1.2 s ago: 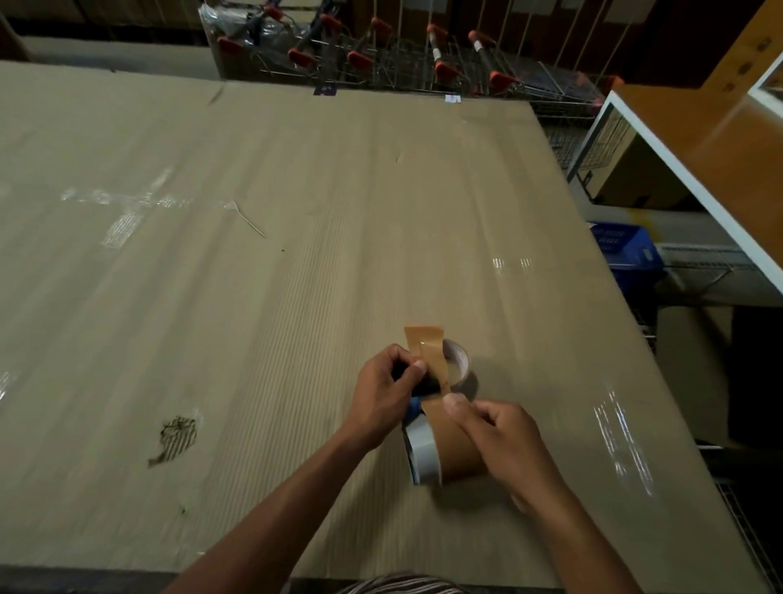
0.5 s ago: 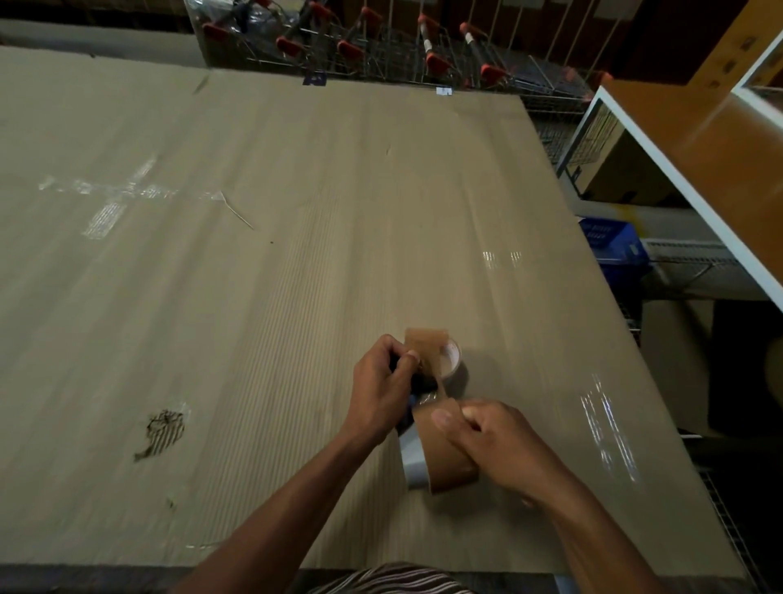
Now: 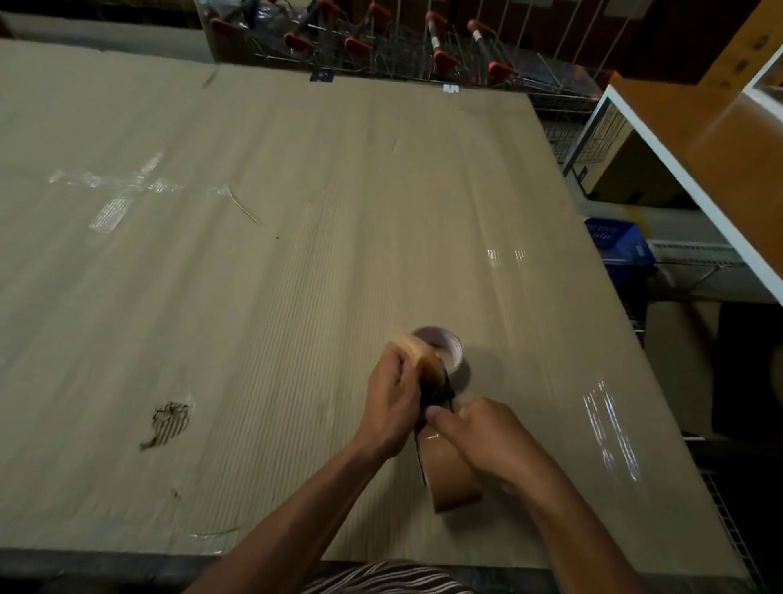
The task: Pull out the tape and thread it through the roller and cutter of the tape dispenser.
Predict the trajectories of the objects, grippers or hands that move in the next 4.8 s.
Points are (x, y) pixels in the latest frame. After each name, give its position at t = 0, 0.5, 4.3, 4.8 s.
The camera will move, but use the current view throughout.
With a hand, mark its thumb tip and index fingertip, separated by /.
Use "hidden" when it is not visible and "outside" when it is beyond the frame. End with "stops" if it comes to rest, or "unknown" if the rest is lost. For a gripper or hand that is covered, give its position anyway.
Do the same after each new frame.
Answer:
blue tape dispenser with brown tape roll: (443, 441) (443, 432) (429, 435) (427, 423)
right hand: (428, 402)/(454, 440) (445, 383)/(473, 368) (448, 337)/(449, 340) (436, 358)/(422, 367)

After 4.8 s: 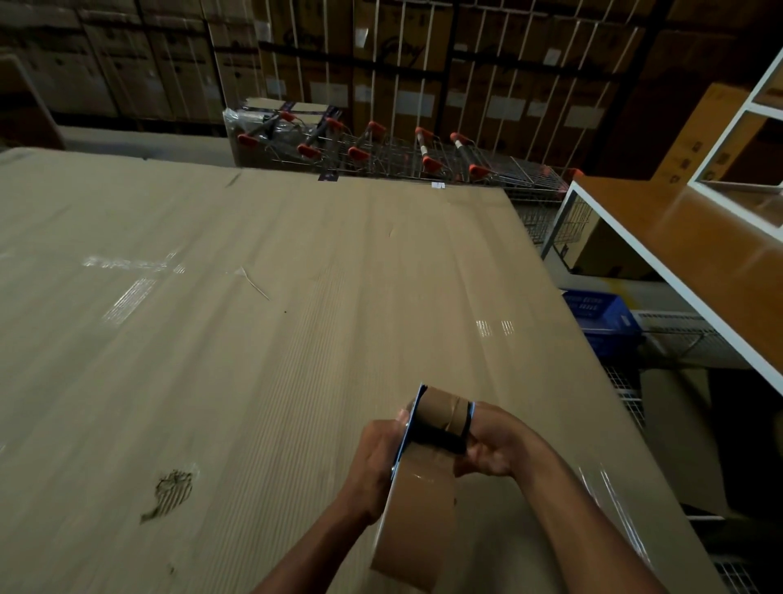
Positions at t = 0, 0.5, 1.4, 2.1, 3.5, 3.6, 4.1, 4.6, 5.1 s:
blue tape dispenser with brown tape roll: (425, 484) (435, 465) (436, 473) (433, 472) (388, 433) (387, 434) (387, 433) (361, 428) (358, 428)
left hand: (405, 405)/(421, 456) (439, 435)/(440, 402) (447, 458)/(419, 426) (440, 455)/(428, 421) (386, 411)/(368, 406) (383, 399)/(371, 408) (392, 369)/(376, 394) (349, 391)/(360, 394) (351, 410)/(352, 400)
right hand: (431, 420)/(419, 429) (435, 416)/(432, 419) (433, 417)/(439, 424) (427, 419)/(438, 418) (432, 420)/(439, 431) (430, 421)/(436, 430) (420, 422)/(425, 423) (428, 430)/(425, 431) (414, 416)/(426, 411)

